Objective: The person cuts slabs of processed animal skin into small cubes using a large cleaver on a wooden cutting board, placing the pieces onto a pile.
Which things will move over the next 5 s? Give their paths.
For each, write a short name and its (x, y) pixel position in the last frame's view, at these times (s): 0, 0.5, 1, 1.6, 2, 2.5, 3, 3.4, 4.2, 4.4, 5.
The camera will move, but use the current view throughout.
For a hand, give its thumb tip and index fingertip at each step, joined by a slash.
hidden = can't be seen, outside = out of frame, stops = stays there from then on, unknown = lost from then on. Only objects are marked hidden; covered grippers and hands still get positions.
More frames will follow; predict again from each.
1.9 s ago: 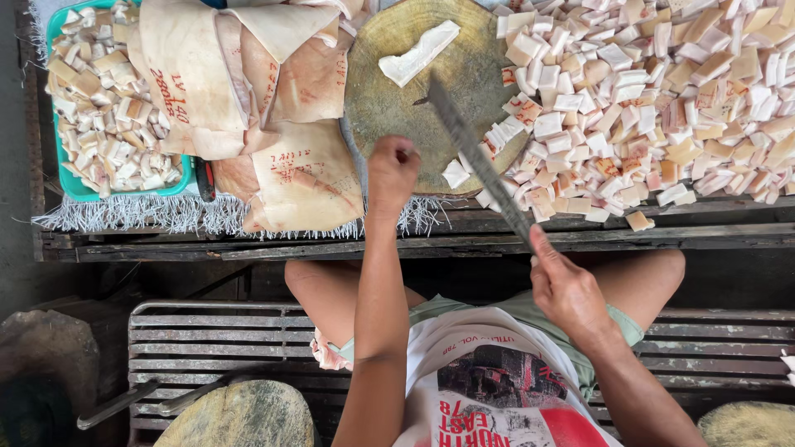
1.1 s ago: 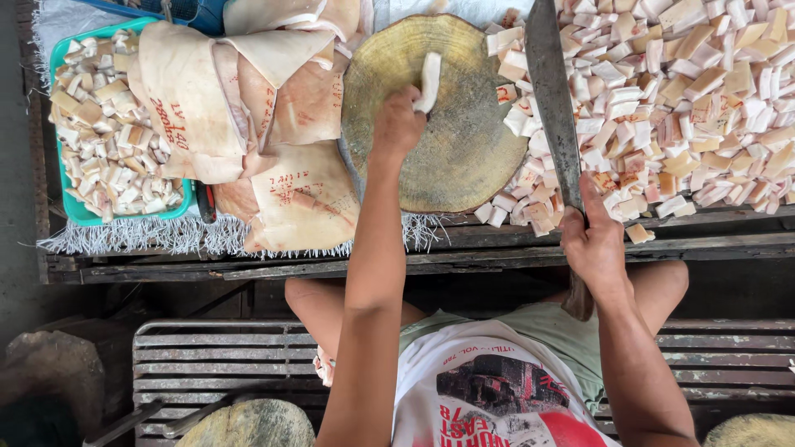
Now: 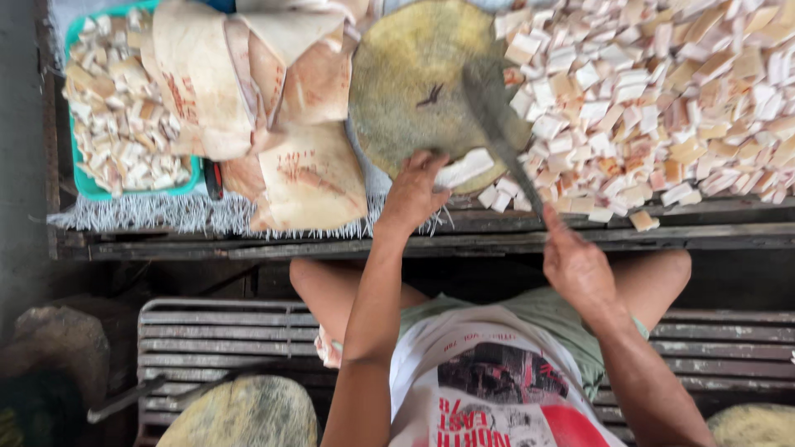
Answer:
large steel cleaver: (501, 139) (479, 154) (471, 152) (473, 157) (449, 167) (444, 192) (469, 117) (306, 102) (200, 60) (224, 54) (465, 72)
irregular white skin strip: (461, 170) (454, 174) (449, 173) (448, 173) (445, 175) (438, 175) hidden hidden hidden hidden hidden
pale skin slab: hidden hidden hidden hidden hidden hidden hidden hidden (206, 93) (193, 84) (394, 140)
left hand: (446, 195)/(446, 156) (428, 193)/(433, 178) (424, 192)/(434, 176) (425, 191)/(436, 177) (426, 192)/(432, 183) (419, 189)/(417, 187) (389, 162)/(387, 160) (244, 125)/(218, 107) (181, 96)/(175, 90) (162, 93)/(155, 81) (345, 142)/(354, 125)
right hand: (551, 241)/(550, 202) (531, 251)/(527, 209) (527, 252)/(520, 211) (531, 247)/(526, 207) (515, 263)/(506, 222) (521, 271)/(507, 236) (515, 215)/(514, 178) (374, 179)/(364, 139) (279, 138)/(267, 97) (296, 140)/(282, 94) (494, 189)/(504, 135)

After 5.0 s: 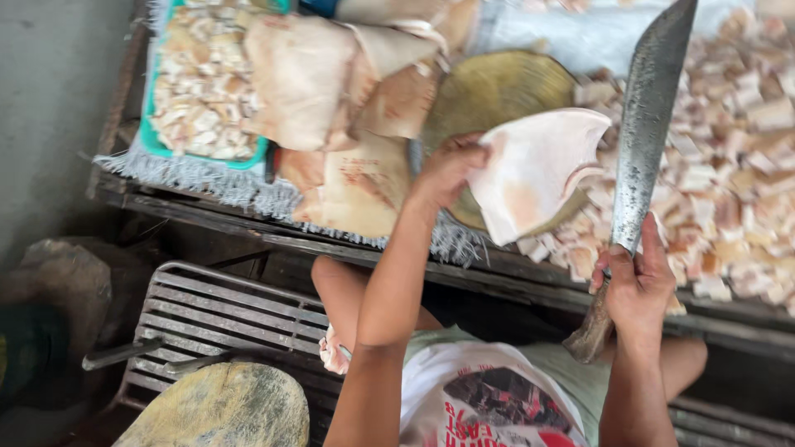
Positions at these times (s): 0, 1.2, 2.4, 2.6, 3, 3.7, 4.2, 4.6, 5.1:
large steel cleaver: (643, 137) (615, 198) (612, 195) (587, 186) (625, 178) (604, 193) (571, 193) (560, 196) (572, 195)
pale skin slab: (537, 168) (541, 196) (530, 201) (529, 200) (530, 196) (530, 202) stops
left hand: (491, 151)/(503, 138) (517, 207)/(499, 181) (512, 214)/(493, 188) (518, 213)/(497, 187) (521, 214)/(498, 187) (528, 216)/(510, 189) (518, 212)/(503, 211) stops
right hand: (616, 252)/(652, 208) (616, 315)/(638, 279) (610, 303)/(630, 269) (595, 303)/(613, 268) (622, 305)/(652, 277) (604, 296)/(625, 259) (588, 301)/(601, 263) (585, 304)/(606, 275) (588, 296)/(603, 260)

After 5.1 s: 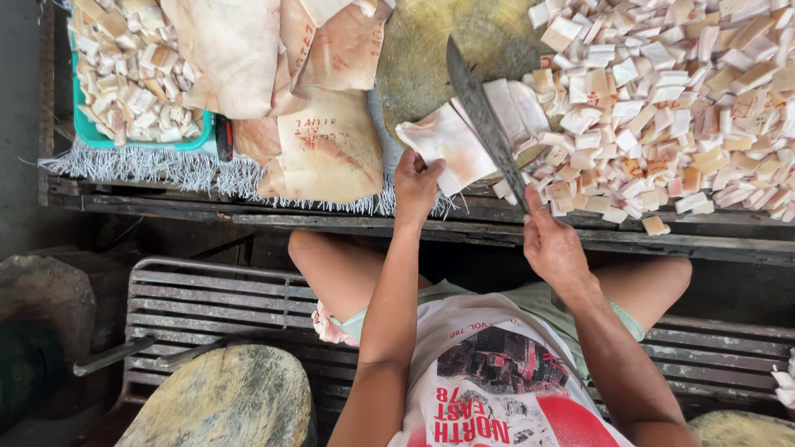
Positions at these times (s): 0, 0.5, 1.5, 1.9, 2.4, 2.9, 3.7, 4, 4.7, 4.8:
large steel cleaver: (487, 127) (477, 132) (494, 123) (501, 116) (508, 108) (492, 131) (553, 92) (492, 134) (551, 96) (520, 96)
pale skin slab: (450, 148) (447, 146) (459, 143) (455, 137) (468, 139) (470, 146) (472, 140) (467, 144) (461, 153) (459, 154)
left hand: (441, 162)/(433, 158) (439, 160)/(431, 156) (429, 167)/(415, 149) (434, 157)/(429, 150) (471, 160)/(446, 138) (468, 155)/(459, 160) (465, 152)/(455, 156) (462, 152)/(456, 155) (455, 141)/(449, 138) (452, 142)/(445, 137)
right hand: (530, 223)/(533, 183) (536, 235)/(541, 209) (539, 230)/(543, 190) (540, 221)/(544, 181) (540, 219)/(549, 179) (533, 231)/(533, 190) (576, 223)/(598, 189) (539, 230)/(539, 191) (569, 225)/(591, 191) (544, 220)/(557, 189)

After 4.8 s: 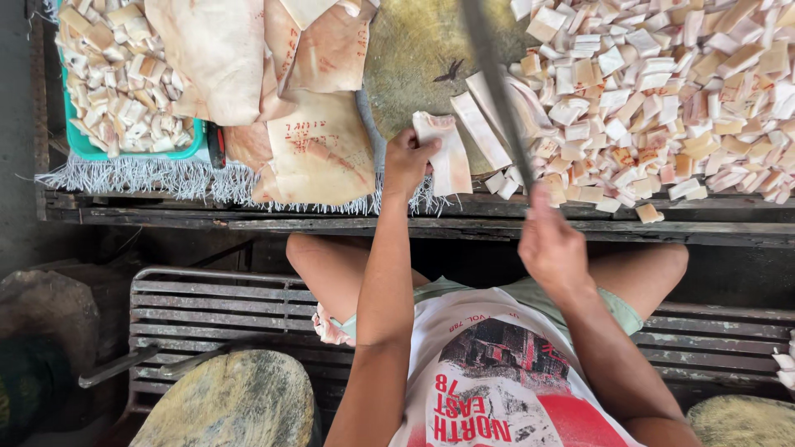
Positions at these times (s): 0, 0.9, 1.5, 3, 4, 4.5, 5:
large steel cleaver: (499, 93) (453, 123) (458, 122) (565, 107) (497, 117) (417, 72) (483, 95)
pale skin slab: (445, 153) (447, 139) (451, 137) hidden hidden hidden hidden
bunch of skin strips: hidden hidden hidden (486, 115) (447, 84) (380, 52) (368, 43)
left hand: (437, 141)/(430, 136) (426, 131)/(415, 125) (435, 117)/(410, 101) (486, 135)/(434, 108) (467, 104)/(414, 70) (388, 63)/(346, 39) (381, 76)/(376, 57)
right hand: (530, 215)/(541, 184) (512, 217)/(504, 176) (516, 212)/(512, 171) (589, 214)/(600, 173) (544, 218)/(547, 179) (459, 156)/(458, 120) (523, 188)/(523, 151)

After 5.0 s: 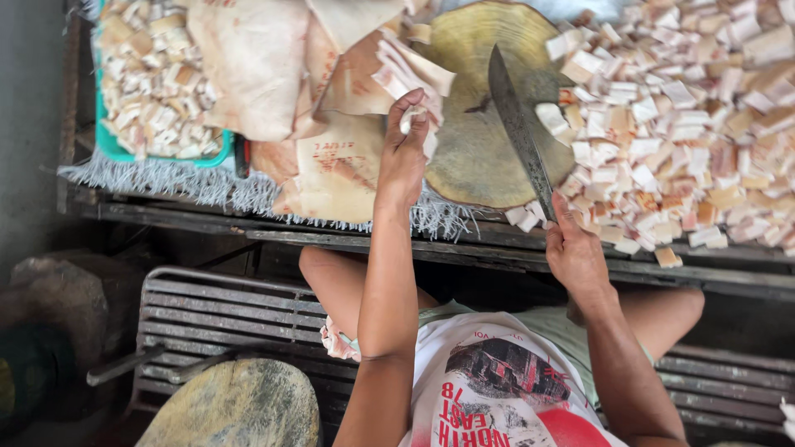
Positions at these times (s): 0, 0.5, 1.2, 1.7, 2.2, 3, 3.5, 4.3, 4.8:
large steel cleaver: (520, 134) (563, 151) (572, 141) (619, 145) (623, 146) (560, 149) (551, 154) (524, 183) (556, 113)
bunch of skin strips: (412, 77) (425, 85) (425, 85) (425, 85) (425, 85) (425, 85) (425, 85) (425, 85) (423, 65)
pale skin strip: (417, 127) (489, 176) (505, 190) (508, 190) (511, 190) (518, 187) (518, 185) hidden hidden
left hand: (426, 113)/(421, 93) (479, 184)/(469, 159) (476, 196)/(469, 178) (482, 196)/(477, 178) (492, 197)/(483, 184) (506, 189)/(498, 184) (513, 182)/(504, 183) (471, 163)/(458, 148) (445, 101)/(445, 68)
right hand: (554, 228)/(558, 192) (581, 253)/(596, 215) (581, 271)/(602, 237) (603, 270)/(635, 244) (604, 274)/(637, 246) (586, 265)/(599, 226) (581, 270)/(592, 229) (567, 291)/(575, 250) (576, 218)/(585, 176)

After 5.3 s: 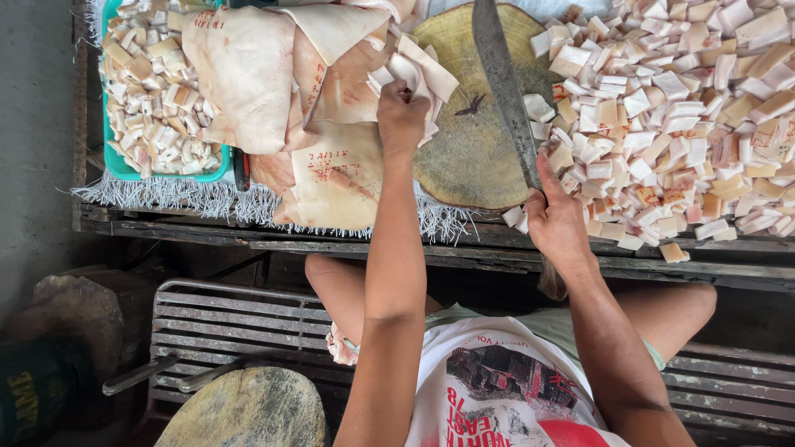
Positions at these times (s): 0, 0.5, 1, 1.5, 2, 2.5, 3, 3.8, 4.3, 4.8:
large steel cleaver: (508, 97) (546, 145) (550, 158) (562, 146) (582, 137) (590, 138) (598, 139) (537, 157) (553, 135) (550, 152)
bunch of skin strips: (416, 79) (453, 110) stops
pale skin strip: hidden (410, 110) (410, 110) (410, 110) (410, 110) (410, 110) (410, 110) (404, 103) (409, 96) (497, 189)
left hand: (419, 92)/(404, 78) (487, 206)/(498, 191) (479, 215)/(489, 200) (487, 211)/(493, 189) (488, 213)/(490, 198) (493, 206)/(494, 194) (502, 208)/(493, 199) (445, 127)/(396, 116) (408, 119)/(399, 101) (472, 202)/(476, 180)
right hand: (534, 196)/(543, 155) (570, 251)/(581, 212) (578, 267)/(581, 230) (582, 269)/(595, 232) (587, 266)/(613, 239) (591, 271)/(620, 241) (595, 277)/(627, 250) (578, 256)/(582, 220) (581, 237)/(588, 198) (581, 267)/(588, 225)

